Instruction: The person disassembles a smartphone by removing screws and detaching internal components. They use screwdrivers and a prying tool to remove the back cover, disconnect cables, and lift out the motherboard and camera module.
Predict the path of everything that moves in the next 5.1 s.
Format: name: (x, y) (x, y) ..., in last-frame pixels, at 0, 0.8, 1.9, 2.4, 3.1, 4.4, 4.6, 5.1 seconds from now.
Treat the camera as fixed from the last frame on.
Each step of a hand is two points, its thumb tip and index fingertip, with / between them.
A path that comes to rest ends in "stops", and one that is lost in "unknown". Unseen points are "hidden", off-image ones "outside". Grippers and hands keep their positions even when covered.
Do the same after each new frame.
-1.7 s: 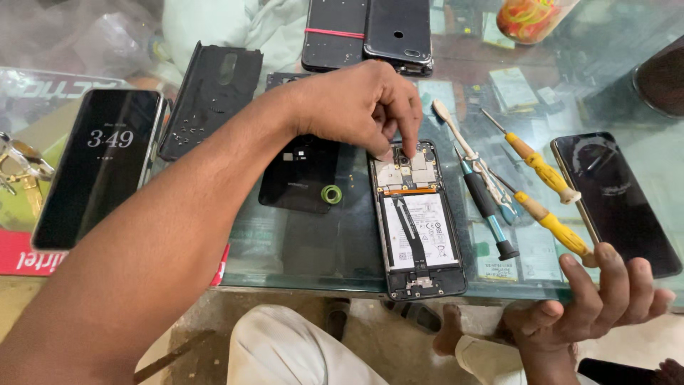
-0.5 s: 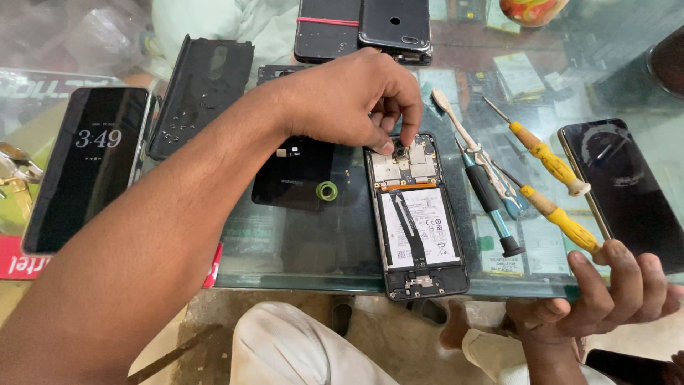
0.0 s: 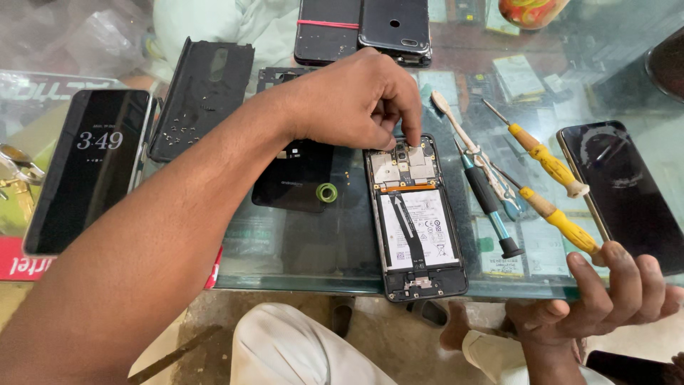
opened smartphone with exposed battery: (415, 217) (414, 218) (414, 218) (417, 229) (430, 239) (423, 245) stops
small black and silver cover bracket: (420, 282) (420, 282) (420, 282) (423, 300) hidden hidden hidden hidden
left hand: (383, 139)/(409, 143) (379, 128)/(397, 140) (390, 128)/(417, 121) (398, 141)/(419, 128) (444, 145)/(456, 152) (440, 149)/(443, 168) (440, 150)/(443, 169) (431, 149)/(443, 166)
right hand: (560, 305)/(569, 268) (559, 306)/(567, 269) (561, 305)/(569, 268) (506, 321)/(565, 289) (437, 326)/(429, 322) (421, 328)/(422, 329) (419, 331)/(422, 331) (419, 335)/(422, 331)

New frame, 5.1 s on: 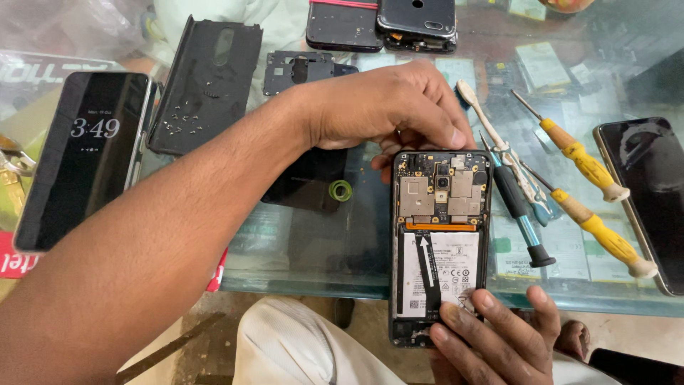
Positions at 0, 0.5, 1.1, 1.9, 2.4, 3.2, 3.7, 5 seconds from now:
opened smartphone with exposed battery: (439, 246) (436, 248) (436, 248) (440, 246) (443, 242) (443, 234) (438, 233) (445, 176)
small black and silver cover bracket: hidden hidden hidden hidden (430, 330) (442, 319) (436, 319) (450, 250)
left hand: (455, 143)/(466, 162) (433, 156)/(459, 167) (438, 166)/(458, 167) (437, 196)/(459, 174) (441, 188)/(463, 163) (433, 176)/(446, 149) (432, 174)/(442, 145) (429, 116)/(437, 77)
right hand: (430, 338)/(435, 334) (428, 346)/(435, 334) (428, 349)/(436, 336) (430, 348)/(437, 334) (442, 348)/(452, 327) (515, 246)/(482, 207) (525, 262)/(510, 234) (479, 296)/(482, 263)

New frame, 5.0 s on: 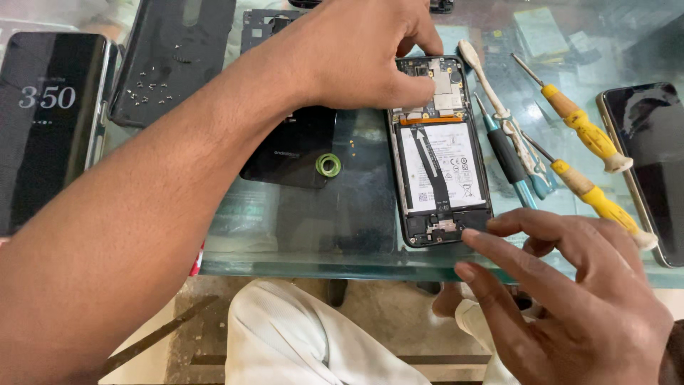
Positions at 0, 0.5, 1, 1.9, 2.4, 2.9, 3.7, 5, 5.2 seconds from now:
small black and silver cover bracket: (444, 226) (446, 226) (448, 227) (440, 232) (431, 233) (488, 201) (454, 224) (292, 85) (292, 85)
left hand: (422, 84)/(431, 41) (422, 87)/(435, 44) (423, 91)/(436, 43) (420, 90)/(437, 44) (420, 90)/(440, 42) (431, 89)/(436, 42) (440, 237)/(441, 210) (429, 215)/(424, 214) (402, 212)/(411, 196)
right hand: (472, 271)/(476, 237) (452, 252)/(434, 225) (460, 251)/(453, 224) (458, 252)/(462, 217) (458, 244)/(454, 223) (512, 217)/(518, 194) (471, 211)/(477, 193) (486, 229)/(493, 229) (466, 230)/(481, 224)

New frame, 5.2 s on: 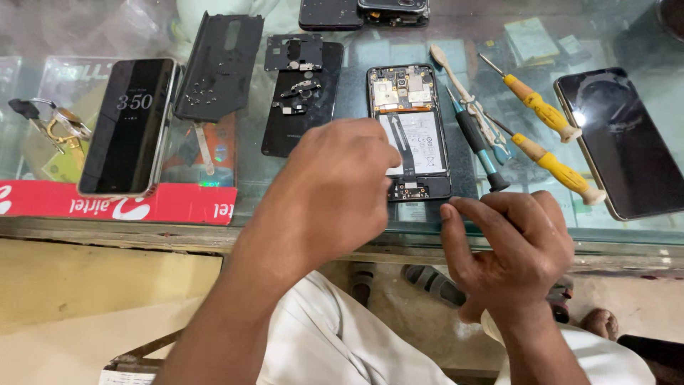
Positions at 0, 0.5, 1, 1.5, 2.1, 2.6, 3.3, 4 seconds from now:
left hand: (388, 182)/(394, 169) (382, 204)/(381, 202) (389, 201)/(391, 191) (413, 188)/(415, 173) (404, 189)/(405, 177) (422, 190)/(419, 174) (431, 190)/(431, 172) (425, 187)/(422, 175)

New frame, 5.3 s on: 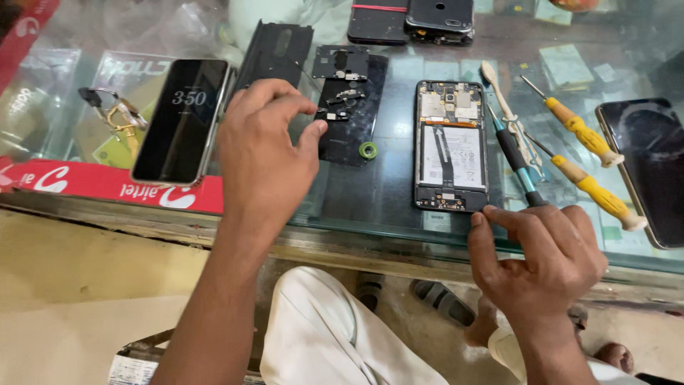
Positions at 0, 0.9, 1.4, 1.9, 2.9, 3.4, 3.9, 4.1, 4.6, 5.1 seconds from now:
thin antenna cable: (323, 113) (321, 93) stops
left hand: (327, 127)/(320, 115) (414, 135)/(431, 119) (434, 114)/(436, 113) (445, 126)/(445, 113) (409, 121)/(416, 118) (409, 125)/(402, 120) (415, 126)/(405, 118) (417, 125)/(407, 120) (409, 128)/(414, 128) (409, 124)/(415, 130)
right hand: (483, 212)/(492, 218) (477, 217)/(487, 218) (478, 216)/(488, 217) (477, 217)/(487, 218) (475, 217)/(485, 217) stops

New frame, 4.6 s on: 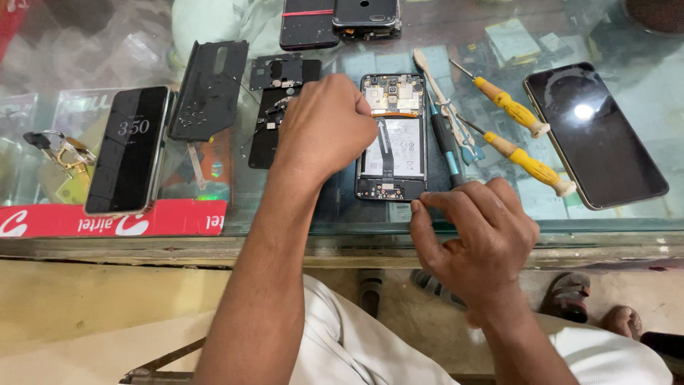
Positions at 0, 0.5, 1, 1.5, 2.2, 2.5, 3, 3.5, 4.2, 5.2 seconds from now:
opened smartphone with exposed battery: (392, 136) (394, 135) (395, 134) (394, 136) (392, 138) (392, 137) (391, 138) (389, 138) (391, 138) (415, 155)
left hand: (357, 124)/(364, 124) (356, 121)/(364, 125) (360, 125)/(365, 114) (357, 126)/(356, 110) (348, 121)/(356, 107) (351, 124)/(355, 104) (354, 120)/(360, 110) (348, 122)/(354, 110) (355, 62)/(358, 56) (391, 82)/(396, 75)
right hand: (420, 201)/(429, 201) (424, 198)/(433, 202) (425, 198)/(434, 201) (422, 199)/(431, 202) (419, 204)/(429, 204) (418, 203)/(430, 204) (418, 203)/(429, 204) (417, 204)/(428, 206) (423, 201)/(433, 204) (410, 134)/(397, 124)

